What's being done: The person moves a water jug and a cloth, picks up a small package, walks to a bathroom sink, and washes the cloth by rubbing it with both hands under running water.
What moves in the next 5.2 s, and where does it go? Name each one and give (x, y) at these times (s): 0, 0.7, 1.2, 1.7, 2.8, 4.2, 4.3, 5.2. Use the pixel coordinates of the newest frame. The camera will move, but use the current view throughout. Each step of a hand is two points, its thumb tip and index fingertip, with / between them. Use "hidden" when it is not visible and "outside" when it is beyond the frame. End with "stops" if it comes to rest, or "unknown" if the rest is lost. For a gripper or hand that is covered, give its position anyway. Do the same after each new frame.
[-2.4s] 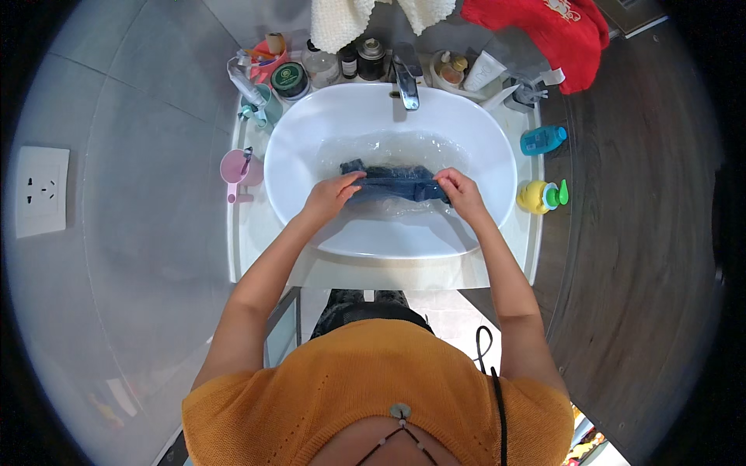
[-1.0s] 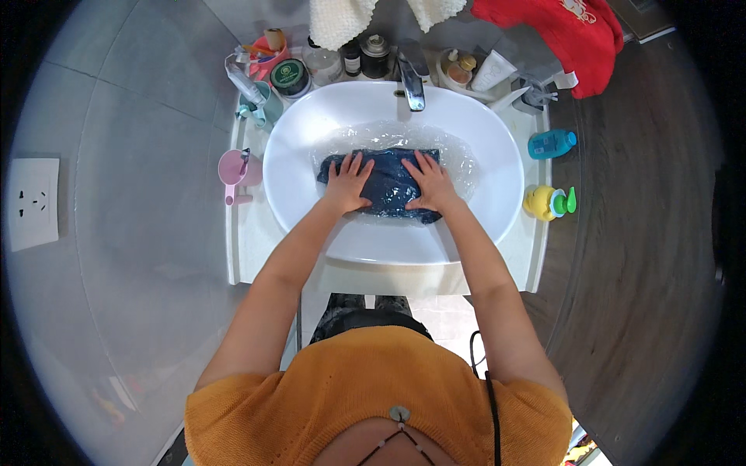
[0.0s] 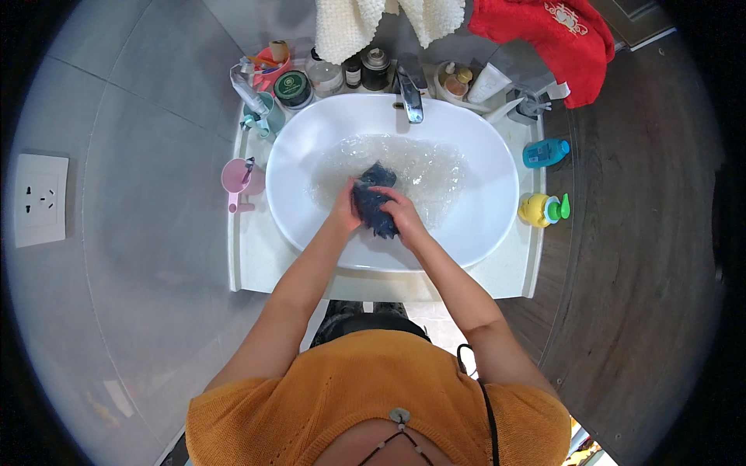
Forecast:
blue cloth: (374, 200) (392, 205) (370, 187) (388, 183) (399, 197) (401, 177) (398, 166) (389, 190)
left hand: (354, 177)/(370, 177) (376, 177)/(380, 182) (350, 203)/(354, 178) (353, 185)/(356, 182) (364, 169)/(371, 175) (371, 154)/(373, 145) (368, 133)/(370, 124) (373, 214)/(372, 178)
right hand: (383, 208)/(374, 190) (408, 182)/(415, 183) (401, 215)/(393, 191) (415, 210)/(410, 195) (425, 183)/(426, 189) (443, 163)/(440, 161) (448, 145)/(447, 140) (407, 212)/(406, 176)

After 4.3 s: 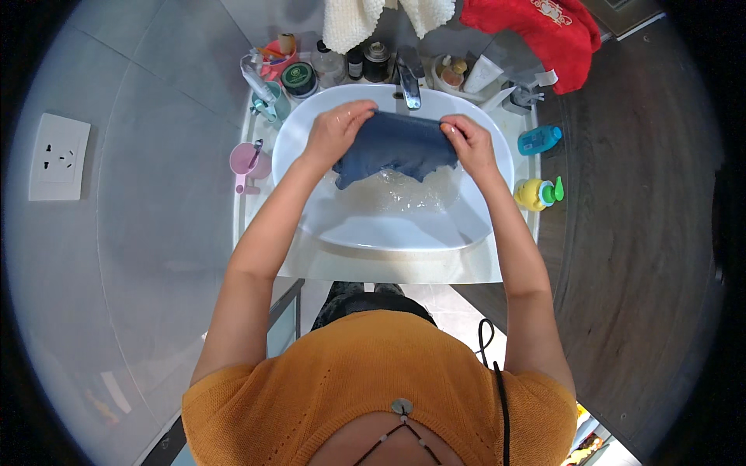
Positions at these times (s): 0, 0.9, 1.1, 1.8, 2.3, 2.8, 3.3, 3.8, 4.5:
blue cloth: (397, 147) (389, 176) (391, 177) (390, 190) (379, 177) (368, 184) (397, 179) (389, 167) (401, 178)
left hand: (370, 116)/(372, 108) (374, 199)/(373, 165) (373, 201)/(372, 162) (373, 209)/(366, 168) (357, 166)/(371, 171) (360, 159)/(369, 169) (375, 156)/(377, 162) (380, 196)/(382, 178) (367, 149)/(366, 150)
right hand: (444, 127)/(443, 124) (407, 198)/(405, 163) (405, 198)/(409, 163) (416, 211)/(419, 181) (392, 191)/(391, 171) (365, 190)/(374, 175) (421, 170)/(429, 161) (419, 198)/(416, 181) (433, 162)/(430, 160)

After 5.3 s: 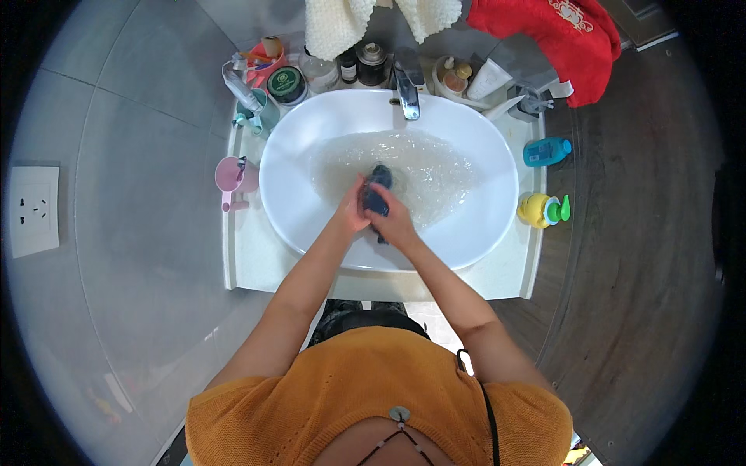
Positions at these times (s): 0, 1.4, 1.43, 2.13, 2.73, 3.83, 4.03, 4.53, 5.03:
blue cloth: (377, 196) (380, 192) (377, 195) (401, 216) (408, 174) (423, 188) (411, 182) (401, 182) (379, 216)
left hand: (366, 173)/(382, 179) (364, 173)/(377, 175) (361, 172)/(376, 174) (391, 195)/(398, 198) (378, 204)/(381, 204) (405, 177)/(402, 181) (387, 176)/(385, 177) (367, 180)/(371, 179) (368, 176)/(380, 176)
right hand: (371, 212)/(380, 183) (387, 206)/(392, 185) (381, 208)/(386, 186) (409, 182)/(415, 184) (411, 196)/(424, 177) (441, 194)/(445, 185) (435, 200)/(445, 178) (417, 223)/(416, 207) (378, 227)/(367, 205)

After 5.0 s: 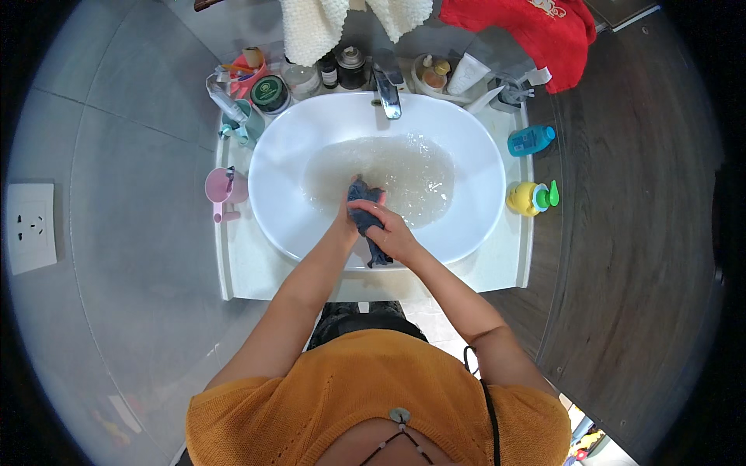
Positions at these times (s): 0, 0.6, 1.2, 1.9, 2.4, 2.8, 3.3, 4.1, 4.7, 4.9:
blue cloth: (368, 217) (388, 211) (371, 168) (373, 196) (376, 190) (372, 194) (351, 209) (374, 175) (376, 181) (379, 160)
left hand: (356, 179)/(367, 178) (367, 189)/(377, 192) (308, 155)/(311, 149) (322, 182)/(312, 169) (358, 206)/(352, 180) (321, 178)/(320, 173) (338, 180)/(353, 182) (334, 168)/(334, 168) (317, 164)/(314, 161) (313, 150)/(312, 145)
right hand: (368, 227)/(355, 207) (399, 181)/(405, 183) (428, 173)/(427, 164) (423, 175)/(423, 165) (390, 210)/(389, 183) (404, 190)/(421, 170) (339, 212)/(337, 204) (410, 181)/(412, 173) (424, 179)/(428, 171) (432, 161)/(435, 152)

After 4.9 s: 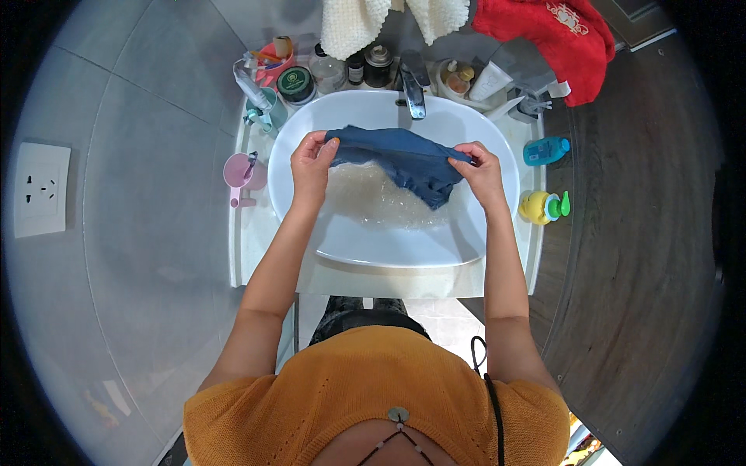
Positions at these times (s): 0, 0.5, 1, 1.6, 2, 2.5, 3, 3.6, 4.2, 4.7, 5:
blue cloth: (400, 157) (385, 191) (390, 188) (371, 196) (358, 204) (394, 207) (403, 182) (412, 188) (389, 188) (375, 197) (354, 209)
left hand: (336, 143)/(335, 138) (337, 212)/(339, 207) (375, 211)/(372, 175) (355, 179)/(366, 181) (351, 179)/(361, 179) (372, 185)/(378, 188) (378, 211)/(381, 191) (363, 173)/(367, 161) (359, 183)/(353, 173) (354, 180)/(373, 183) (356, 174)/(366, 178)
right hand: (450, 163)/(454, 154) (419, 216)/(415, 197) (406, 210)/(411, 175) (385, 204)/(390, 191) (351, 211)/(359, 207) (410, 182)/(418, 181) (420, 216)/(422, 194) (464, 170)/(460, 162) (418, 211)/(423, 185) (387, 211)/(382, 186) (351, 214)/(360, 204)

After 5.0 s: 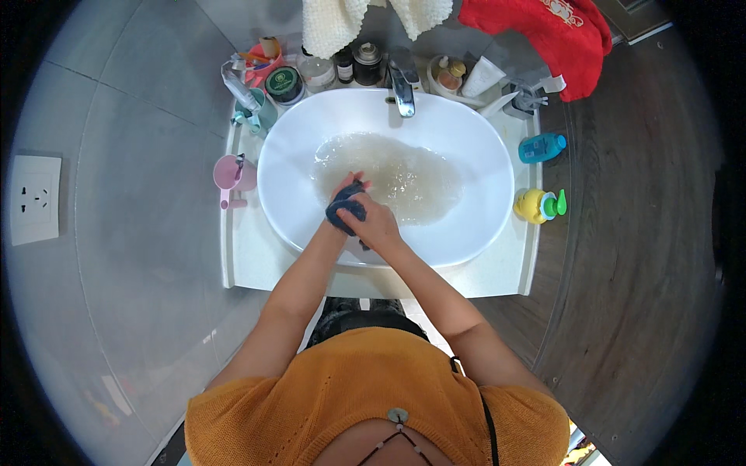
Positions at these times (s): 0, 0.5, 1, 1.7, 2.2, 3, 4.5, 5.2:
blue cloth: (346, 209) (386, 196) (375, 193) (366, 201) (386, 202) (391, 187) (397, 198) (368, 196)
left hand: (348, 174)/(359, 177) (345, 170)/(351, 174) (345, 179)/(348, 176) (358, 171)/(370, 173) (378, 180)/(388, 184) (376, 203)/(382, 184) (369, 207)/(380, 185) (359, 167)/(376, 168)
right hand: (341, 214)/(351, 204) (406, 183)/(416, 180) (405, 205)/(397, 186) (360, 215)/(360, 194) (391, 175)/(395, 178) (409, 210)/(410, 207) (415, 213)/(410, 185) (354, 223)/(355, 202)

